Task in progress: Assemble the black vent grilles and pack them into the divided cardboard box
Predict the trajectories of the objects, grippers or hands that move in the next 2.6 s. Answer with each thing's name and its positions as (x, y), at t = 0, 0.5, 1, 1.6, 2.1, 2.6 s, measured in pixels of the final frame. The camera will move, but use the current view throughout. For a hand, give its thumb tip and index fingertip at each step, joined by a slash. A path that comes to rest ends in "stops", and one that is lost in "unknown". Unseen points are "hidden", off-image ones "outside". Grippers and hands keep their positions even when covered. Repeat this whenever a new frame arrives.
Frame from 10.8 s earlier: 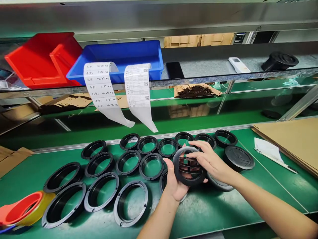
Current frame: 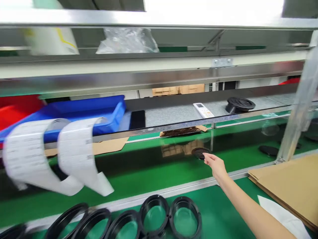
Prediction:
black round vent grille: (201, 153) outside hidden hidden outside outside

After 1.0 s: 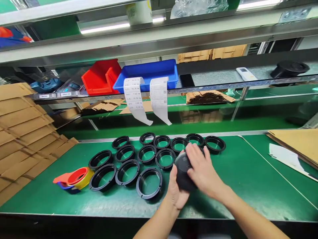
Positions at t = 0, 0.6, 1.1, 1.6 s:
black round vent grille: (186, 171) (201, 172) (207, 167) (210, 168)
left hand: (175, 165)/(184, 155) (180, 157)/(196, 153) (187, 152)/(206, 157) (195, 152)/(214, 157)
right hand: (189, 171)/(188, 149) (219, 163)/(204, 161) (229, 160)/(215, 158) (209, 193)/(205, 158)

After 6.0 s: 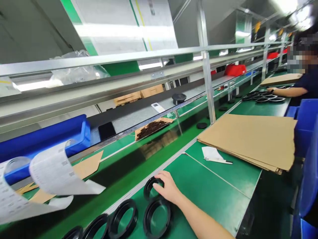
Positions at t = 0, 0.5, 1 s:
right hand: (156, 186)/(155, 179) (173, 170)/(171, 170) (174, 174)/(175, 173)

